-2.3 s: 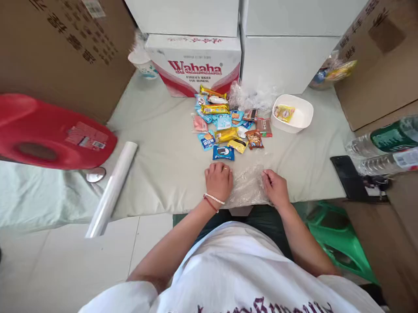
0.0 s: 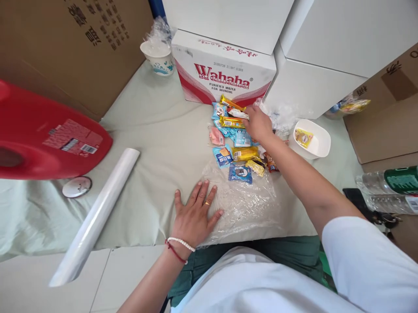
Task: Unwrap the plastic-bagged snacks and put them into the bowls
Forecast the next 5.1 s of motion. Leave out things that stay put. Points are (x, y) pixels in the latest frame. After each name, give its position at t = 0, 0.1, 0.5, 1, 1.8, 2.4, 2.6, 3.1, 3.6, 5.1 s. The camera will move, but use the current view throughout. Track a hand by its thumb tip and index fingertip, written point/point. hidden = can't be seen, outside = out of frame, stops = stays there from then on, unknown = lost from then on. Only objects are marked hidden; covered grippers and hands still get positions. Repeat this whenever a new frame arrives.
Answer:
clear plastic wrap sheet: (243, 202) (243, 202) (243, 202) (243, 202) (245, 217) (241, 201) (237, 198) (233, 205) (249, 206) (324, 143)
red and white snack packet: (238, 114) (234, 111) (244, 161) (233, 199) (239, 201) (239, 201) (239, 201) (231, 202) (243, 201) (323, 142)
left hand: (220, 209)/(218, 188) (220, 210)/(217, 187) (223, 213)/(220, 192) (222, 210)/(213, 188) (208, 240)/(214, 231) (203, 198)/(195, 187) (214, 196)/(202, 184) (206, 196)/(201, 193) (245, 213)/(248, 199) (210, 219)/(215, 215)
right hand: (245, 121)/(243, 115) (238, 114)/(237, 109) (248, 145)/(247, 150) (234, 211)/(232, 196) (280, 240)/(269, 234) (241, 175)/(238, 170) (231, 176)/(230, 174) (240, 218)/(227, 214) (250, 227)/(241, 223) (328, 133)/(323, 134)

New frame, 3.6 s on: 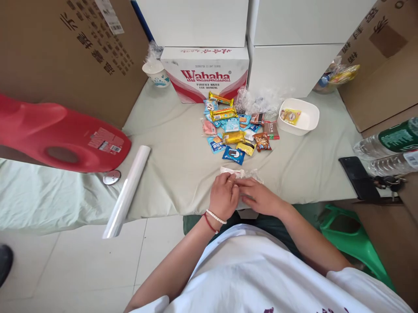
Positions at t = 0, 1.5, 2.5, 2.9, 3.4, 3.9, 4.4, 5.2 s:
clear plastic wrap sheet: (235, 176) (310, 115) (306, 119) stops
red and white snack packet: (235, 177) (310, 115) (306, 119) stops
clear plastic wrap sheet: hidden hidden (256, 154) (243, 180) (231, 179) (228, 185) (241, 184) (245, 179)
left hand: (235, 185)/(239, 174) (208, 193)/(211, 189) (230, 185)/(231, 179) (235, 176)/(233, 178) (207, 178)/(207, 179) (190, 180)/(192, 186) (230, 186)/(230, 171) (218, 176)/(216, 161)
right hand: (239, 195)/(232, 193) (314, 105)/(311, 107) (257, 169)/(252, 170) (260, 195)/(253, 189) (250, 170)/(250, 169) (259, 163)/(260, 166) (257, 171)/(260, 166) (270, 139)/(269, 138)

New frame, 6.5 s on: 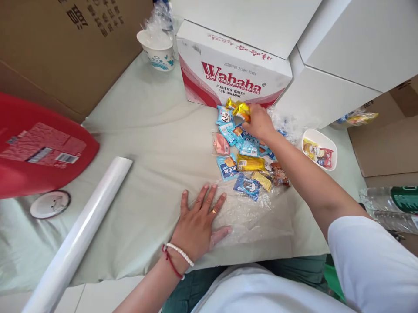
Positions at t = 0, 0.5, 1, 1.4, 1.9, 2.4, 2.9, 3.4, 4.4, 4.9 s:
clear plastic wrap sheet: (256, 217) (256, 217) (256, 217) (256, 217) (256, 217) (256, 217) (256, 217) (246, 215) (249, 210) (237, 209)
bunch of yellow snack bars: (240, 110) (233, 101) (265, 253) (247, 213) (243, 213) (243, 215) (255, 222) (255, 222) (255, 222) (243, 220)
left hand: (231, 228)/(226, 195) (230, 231)/(221, 193) (231, 234)/(220, 195) (231, 232)/(219, 194) (230, 239)/(223, 205) (220, 236)/(216, 205) (230, 264)/(225, 234) (215, 241)/(217, 235) (238, 226)/(237, 220) (216, 204)/(210, 203)
right hand: (240, 122)/(244, 111) (245, 109)/(246, 98) (278, 254)/(268, 240) (260, 220)/(253, 204) (248, 223)/(244, 203) (247, 222)/(243, 205) (271, 242)/(263, 213) (289, 227)/(278, 225) (243, 177)/(240, 177) (250, 218)/(238, 211)

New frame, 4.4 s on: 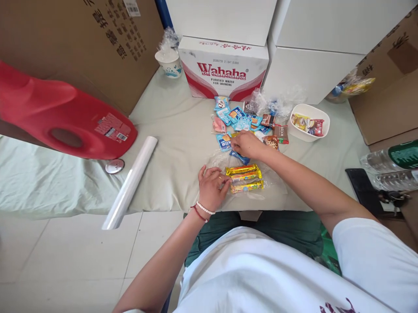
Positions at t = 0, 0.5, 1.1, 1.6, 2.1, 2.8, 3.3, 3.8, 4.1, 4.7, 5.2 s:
clear plastic wrap sheet: (244, 176) (234, 175) (237, 177) (250, 178) (234, 173) (233, 171) (255, 176) (285, 133) (297, 115) (303, 118) (303, 118)
bunch of yellow snack bars: (244, 178) (235, 177) (239, 176) (246, 177) (234, 173) (234, 171) (256, 176) (285, 133) (297, 115) (303, 118) (303, 118)
clear plastic wrap sheet: hidden hidden hidden hidden hidden hidden hidden hidden hidden (260, 99) (259, 174)
left hand: (231, 180)/(231, 178) (216, 169)/(211, 169) (220, 170)/(217, 172) (251, 191)/(247, 172) (249, 191)/(247, 173) (218, 181)/(218, 177) (263, 182)/(249, 171) (206, 185)/(197, 178) (208, 188)/(208, 183) (207, 190)/(210, 186) (264, 177)/(250, 167)
right hand: (235, 147)/(234, 148) (241, 175)/(232, 172) (242, 185)/(232, 184) (268, 177)/(267, 167) (244, 167)/(241, 170) (237, 177)/(233, 172) (261, 178)/(258, 166) unknown

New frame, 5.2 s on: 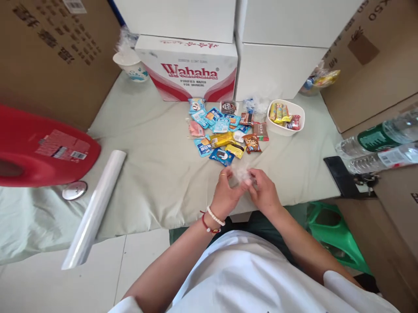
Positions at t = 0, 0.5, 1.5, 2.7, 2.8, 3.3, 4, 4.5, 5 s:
clear plastic wrap sheet: (241, 177) (243, 186) (232, 187) (233, 192) (234, 187) (230, 190) (220, 184) (210, 183) (222, 182)
left hand: (245, 179)/(232, 169) (220, 175)/(220, 183) (216, 231)/(219, 210) (208, 221)/(210, 197) (205, 217)/(209, 196) (211, 195)/(216, 184) (194, 184)/(201, 179) (159, 176)/(173, 166) (254, 221)/(256, 218)
right hand: (247, 181)/(245, 172) (262, 182)/(263, 182) (266, 186)/(263, 192) (230, 164)/(229, 162) (235, 154)/(233, 152) (226, 214)/(216, 204) (220, 216)/(207, 212) (219, 219)/(208, 219) (208, 223)/(197, 214)

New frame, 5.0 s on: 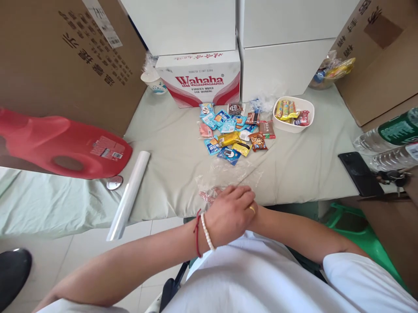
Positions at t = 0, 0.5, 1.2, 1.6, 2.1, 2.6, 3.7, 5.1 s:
clear plastic wrap sheet: (229, 178) (226, 181) (226, 188) (226, 188) (226, 188) (226, 188) (221, 195) (221, 178)
light blue snack packet: (206, 110) (206, 110) (206, 110) (211, 131) (221, 175) (226, 186) (229, 187) (225, 184)
left hand: (254, 212)/(257, 210) (205, 191)/(208, 184) (201, 198)/(204, 184) (203, 199)/(210, 188) (201, 202)/(208, 188) (212, 173)/(202, 155) (209, 174)/(199, 169) (199, 184)/(197, 189)
right hand: (215, 215)/(205, 206) (226, 212)/(212, 209) (218, 114)/(224, 119) unknown

